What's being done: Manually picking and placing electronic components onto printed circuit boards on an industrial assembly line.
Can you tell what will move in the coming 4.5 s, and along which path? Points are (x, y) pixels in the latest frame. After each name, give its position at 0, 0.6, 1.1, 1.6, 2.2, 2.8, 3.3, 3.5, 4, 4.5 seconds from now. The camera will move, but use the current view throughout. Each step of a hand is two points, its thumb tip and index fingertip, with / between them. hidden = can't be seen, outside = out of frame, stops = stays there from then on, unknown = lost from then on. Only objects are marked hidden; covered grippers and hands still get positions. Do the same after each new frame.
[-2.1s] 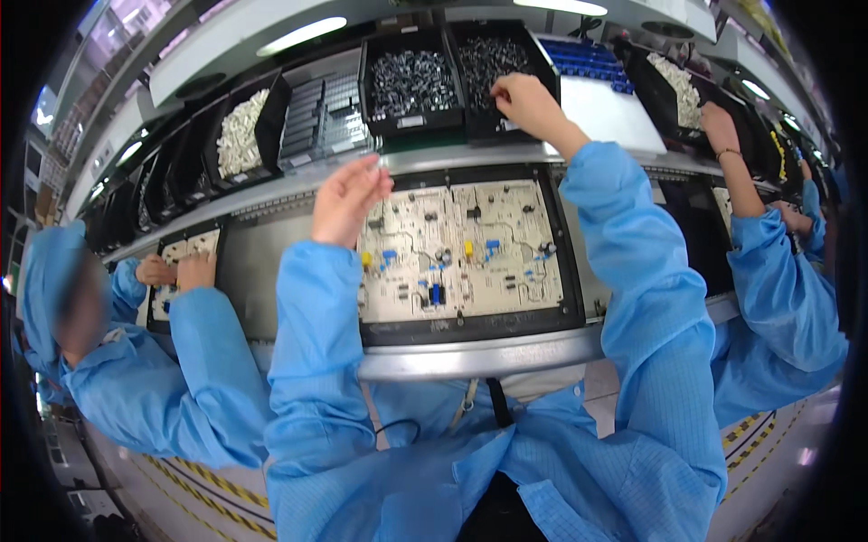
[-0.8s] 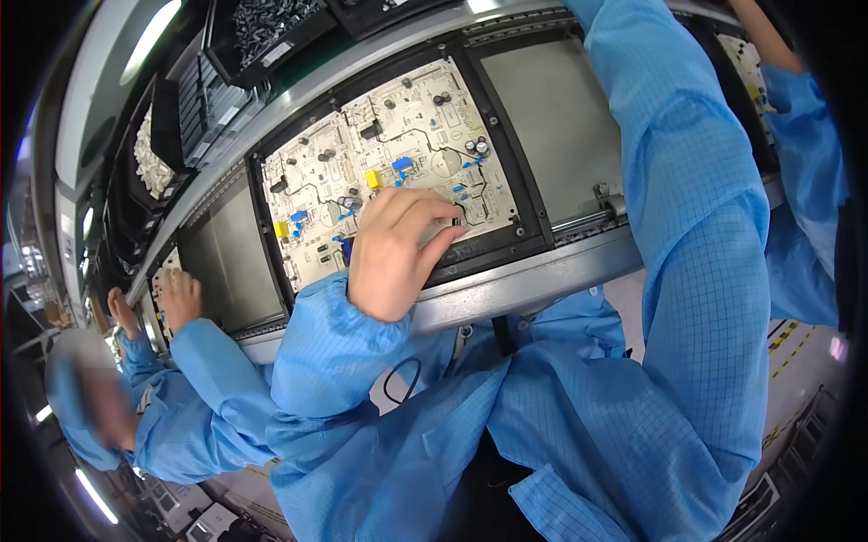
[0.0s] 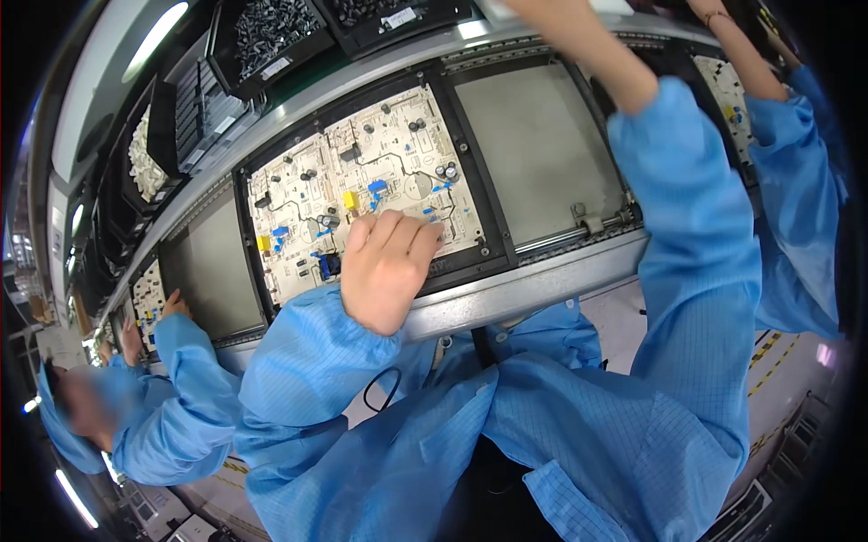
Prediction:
blue and black transformer: hidden (457, 154) (454, 216) (432, 230) (428, 246) (434, 235) (433, 233) (391, 248) (287, 288) (206, 322)
left hand: (436, 250)/(435, 231) (224, 70)/(215, 71) (219, 89)/(213, 84) (216, 104)/(212, 93) (216, 96)/(209, 88) (208, 70)/(210, 60) (258, 24)/(253, 11) (408, 11)/outside (572, 90)/(579, 74) (590, 209)/(598, 206)
right hand: outside (464, 182)/(437, 148) (442, 239)/(415, 216) (430, 250)/(405, 228) (426, 268)/(395, 249) (427, 257)/(402, 239) (426, 271)/(414, 250) (422, 261)/(419, 251) (412, 265)/(392, 236) (578, 28)/(581, 11)

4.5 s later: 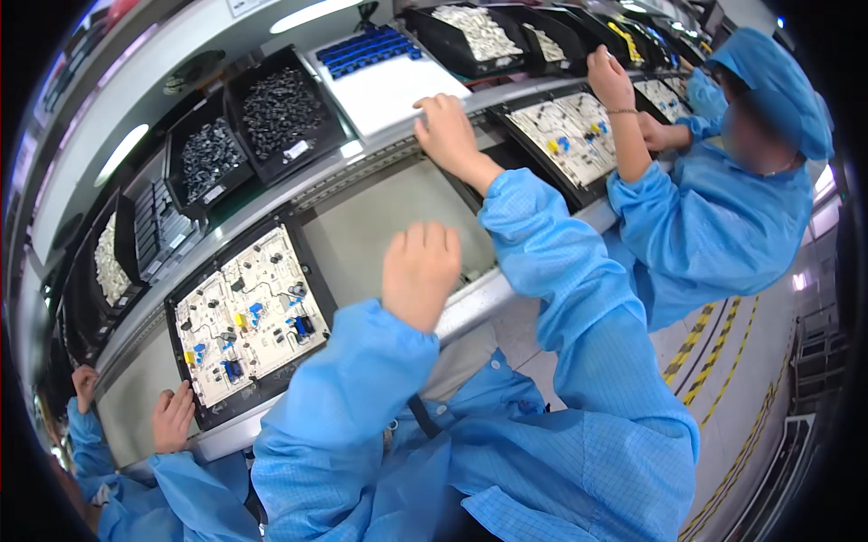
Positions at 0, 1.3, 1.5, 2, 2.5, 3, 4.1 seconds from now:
small black box relay: hidden (319, 296) (328, 291) (330, 293) (312, 293) (296, 287) (343, 281)
blue and black transformer: hidden (414, 78) (430, 168) (491, 230) (412, 292) (303, 382) (312, 197)
left hand: (436, 252)/(438, 247) (321, 305)/(323, 292) (328, 298)/(330, 284) (326, 291)/(332, 283) (311, 292)/(318, 281) (297, 286)/(302, 276) (343, 282)/(345, 277)
right hand: (416, 122)/(416, 107) (396, 81)/(416, 81) (423, 175)/(441, 165) (483, 236)/(498, 225) (410, 301)/(420, 287) (308, 393)/(305, 371) (310, 208)/(323, 190)

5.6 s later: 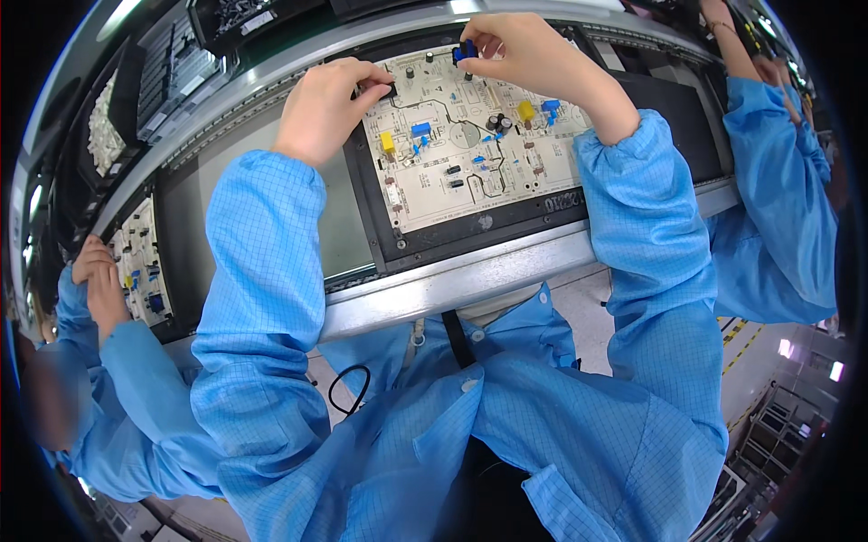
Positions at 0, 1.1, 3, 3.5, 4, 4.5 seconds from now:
small black box relay: (388, 91) (324, 115) stops
blue and black transformer: (465, 53) (483, 187) (439, 186) stops
small dark cylindrical component: hidden hidden (451, 85) (454, 88) (443, 84) (403, 80)
small black cylindrical capacitor: hidden hidden hidden hidden (366, 65) (328, 119)
left hand: (382, 89)/(380, 77) (195, 59)/(186, 54) outside outside (359, 75)/(367, 61) (330, 127)/(335, 101)
right hand: (466, 62)/(472, 42) (505, 198)/(492, 170) (455, 82)/(455, 76) (452, 80)/(456, 76) (445, 82)/(447, 74) outside

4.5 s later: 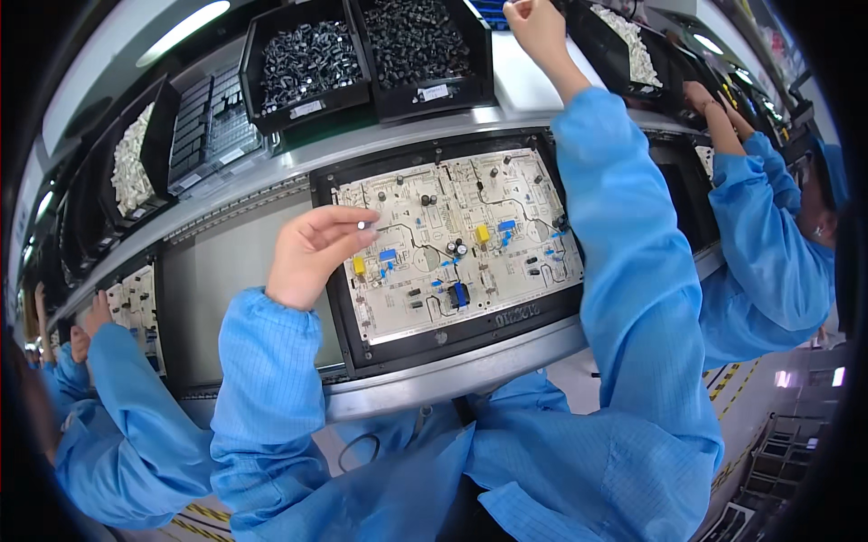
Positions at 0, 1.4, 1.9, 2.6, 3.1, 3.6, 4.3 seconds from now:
small black cylindrical capacitor: (362, 225) (418, 292) (416, 290) (429, 299) stops
blue and black transformer: hidden hidden hidden hidden (517, 190) (527, 203) (541, 193)
left hand: (366, 235)/(369, 212) (414, 301)/(410, 286) (413, 298)/(409, 285) (410, 297)/(410, 285) (238, 106)/(236, 90) (242, 103)/(237, 88) (246, 90)/(241, 85)
right hand: (509, 10)/(514, 2) (483, 20)/(492, 15) (487, 19)/(494, 13) (529, 45)/(525, 42) (513, 205)/(501, 185) (529, 220)/(520, 197) (542, 220)/(529, 191)

